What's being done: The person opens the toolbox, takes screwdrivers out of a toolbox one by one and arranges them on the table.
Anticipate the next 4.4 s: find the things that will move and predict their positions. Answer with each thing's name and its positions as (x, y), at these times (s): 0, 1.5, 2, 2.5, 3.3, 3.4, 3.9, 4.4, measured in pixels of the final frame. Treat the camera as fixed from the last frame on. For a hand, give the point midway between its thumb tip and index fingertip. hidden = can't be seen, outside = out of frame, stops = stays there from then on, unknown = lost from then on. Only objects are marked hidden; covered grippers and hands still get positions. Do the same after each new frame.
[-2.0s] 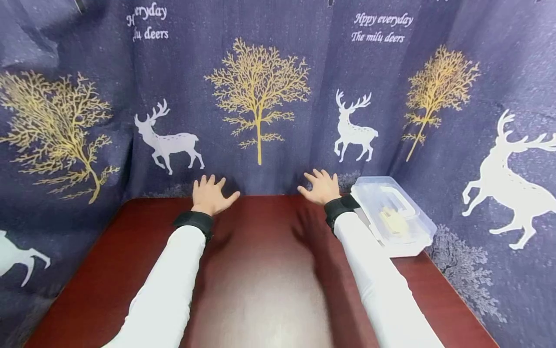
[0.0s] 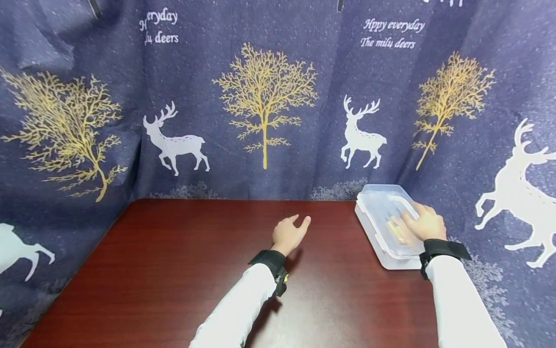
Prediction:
translucent white plastic toolbox: (391, 227) (380, 231) (374, 233) (369, 235) (349, 242) (344, 244) (320, 248) (293, 255)
left hand: (304, 217) (368, 227) (364, 229) (358, 231) (331, 238) (326, 239) (299, 245) (268, 254)
right hand: (408, 207) (397, 215) (404, 223) (403, 224) (375, 235) (371, 236) (347, 233) (318, 237)

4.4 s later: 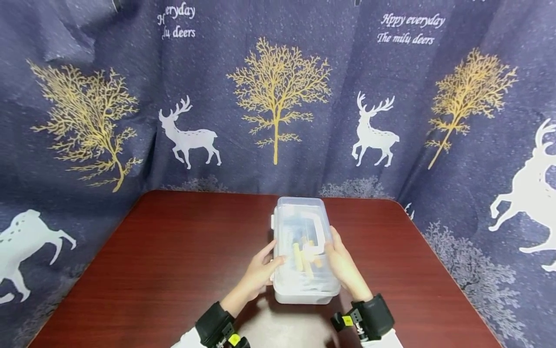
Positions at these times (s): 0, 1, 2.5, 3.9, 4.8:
translucent white plastic toolbox: (304, 250) (278, 253) stops
left hand: (279, 249) (253, 251) (273, 216) stops
right hand: (329, 234) (303, 237) (300, 233) (303, 242) (309, 256)

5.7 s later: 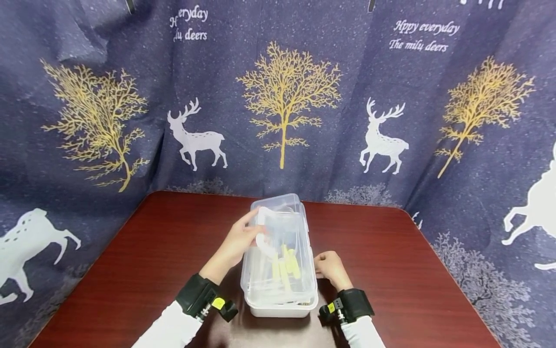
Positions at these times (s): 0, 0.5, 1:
left hand: (261, 220) (255, 216) (242, 213)
right hand: (312, 268) (312, 261) (312, 243)

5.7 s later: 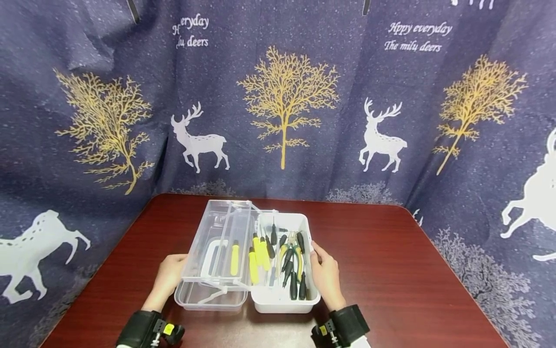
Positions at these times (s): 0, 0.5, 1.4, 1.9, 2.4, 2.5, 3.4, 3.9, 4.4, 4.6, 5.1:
yellow-handled screwdriver: (253, 260) (253, 260) (253, 260) (253, 260) (253, 260) (253, 260) (247, 255) (248, 256) (250, 255) (252, 252) (243, 247)
left hand: (192, 259) (193, 259) (192, 238) stops
right hand: (312, 247) (312, 247) (312, 247) (311, 245) (262, 259) (256, 263) (250, 268) (253, 269) (254, 268) (257, 266) (258, 263)

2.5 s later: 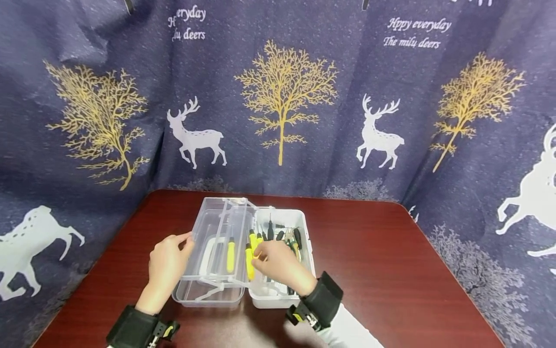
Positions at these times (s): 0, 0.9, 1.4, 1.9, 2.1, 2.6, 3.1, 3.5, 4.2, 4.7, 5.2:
yellow-handled screwdriver: (252, 237) (252, 237) (253, 236) (253, 236) (252, 237) (254, 245) (265, 243) (279, 239) (301, 240) (318, 239) (330, 241)
yellow-handled screwdriver: (249, 256) (244, 252) (246, 253) (248, 252) (249, 249) (241, 244) stops
right hand: (254, 260) (248, 265) (250, 266) (252, 265) (254, 263) (256, 260) (267, 257) (283, 252) (304, 253) (320, 251) (332, 252)

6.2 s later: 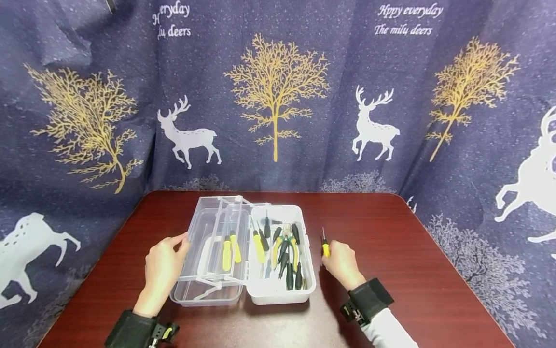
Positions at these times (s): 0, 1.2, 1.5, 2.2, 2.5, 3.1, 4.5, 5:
right hand: (328, 259) (328, 263) (328, 263) (328, 263) (326, 262) (325, 249) (265, 243) (258, 250)

